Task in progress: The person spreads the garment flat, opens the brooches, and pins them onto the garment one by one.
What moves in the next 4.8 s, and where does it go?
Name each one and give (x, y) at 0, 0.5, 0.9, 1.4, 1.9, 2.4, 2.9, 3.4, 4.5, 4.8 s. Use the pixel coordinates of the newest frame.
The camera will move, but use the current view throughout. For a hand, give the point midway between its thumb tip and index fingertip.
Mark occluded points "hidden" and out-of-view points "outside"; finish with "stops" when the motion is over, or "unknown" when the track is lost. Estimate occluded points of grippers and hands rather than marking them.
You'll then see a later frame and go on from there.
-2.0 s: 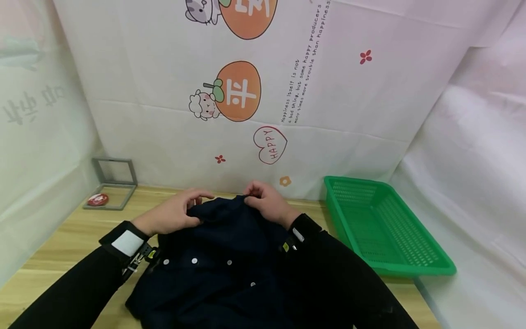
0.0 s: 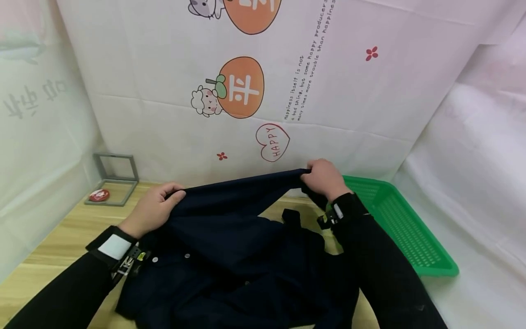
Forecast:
navy button-up shirt: (234, 260) (234, 259) (234, 258) (240, 265) (240, 269) (240, 269) (240, 266) (237, 263) stops
left hand: (192, 193) (179, 196) (176, 198) (217, 249) (217, 243) (208, 245) (203, 234) (202, 223) (196, 205) (181, 226)
right hand: (315, 177) (325, 178) unknown

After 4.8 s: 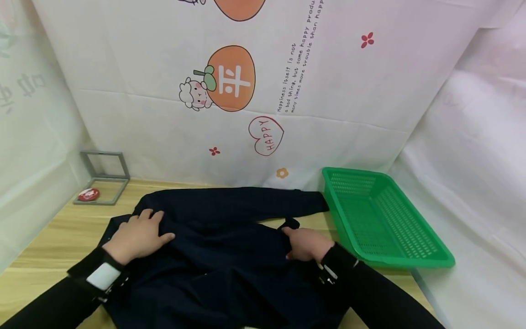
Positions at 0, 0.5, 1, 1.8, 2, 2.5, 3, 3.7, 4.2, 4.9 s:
left hand: (173, 225) (169, 254) (165, 255) unknown
right hand: (290, 242) (324, 233) (306, 255) (307, 223) (308, 229) (326, 218) (327, 217) (328, 217) (328, 189) (321, 195)

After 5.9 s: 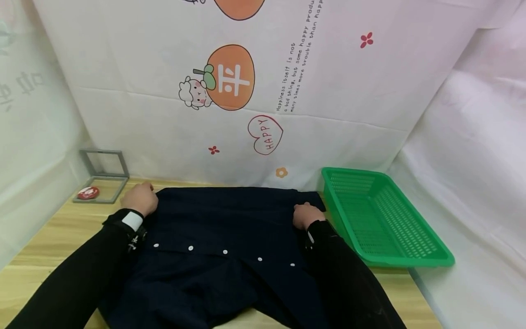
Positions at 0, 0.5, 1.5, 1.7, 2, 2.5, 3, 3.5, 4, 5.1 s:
left hand: (160, 192) (167, 193) (171, 190) (170, 191) (180, 186) (181, 188) (177, 197) (167, 220) (161, 220) (182, 326)
right hand: (301, 213) (300, 222) (299, 220) (300, 215) (308, 202) (314, 204) (309, 197) (289, 248) (295, 245) unknown

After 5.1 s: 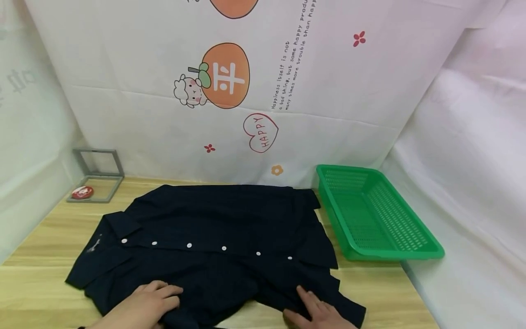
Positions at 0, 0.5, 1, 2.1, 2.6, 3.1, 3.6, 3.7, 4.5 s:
navy button-up shirt: (222, 249) (221, 250) (219, 254) (215, 255) (216, 255) (216, 254) (217, 261) (217, 261) (223, 252)
left hand: (179, 322) (176, 319) (170, 311) (177, 318) (179, 303) (178, 301) (179, 299) (182, 298) (189, 270)

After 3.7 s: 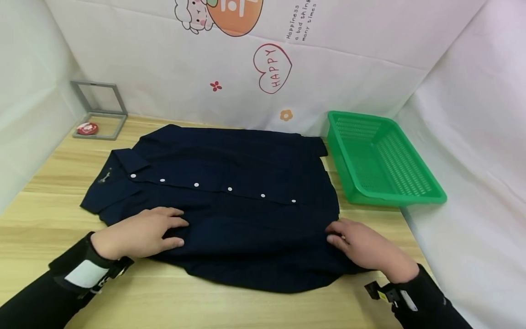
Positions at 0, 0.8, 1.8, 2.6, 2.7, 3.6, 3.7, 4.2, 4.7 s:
left hand: (193, 234) (199, 211) (198, 210) (196, 184) (196, 180) (186, 231) (174, 226) (151, 215) (140, 203)
right hand: (331, 237) (305, 214) (291, 216) (308, 201) (315, 188) (321, 262) (318, 260) (290, 258) (291, 257)

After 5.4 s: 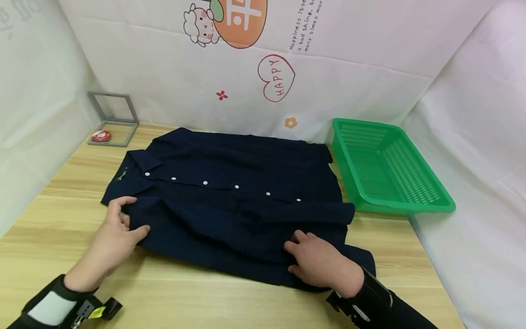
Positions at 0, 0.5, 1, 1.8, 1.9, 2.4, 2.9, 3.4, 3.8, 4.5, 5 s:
left hand: (148, 212) (141, 213) (133, 220) (132, 214) (126, 222) (193, 223) (206, 203) (200, 234) (194, 253) (214, 193) (211, 189)
right hand: (293, 263) (294, 261) (295, 260) (299, 256) (301, 256) (316, 214) (323, 201) (328, 254) (346, 265) (316, 217) (308, 191)

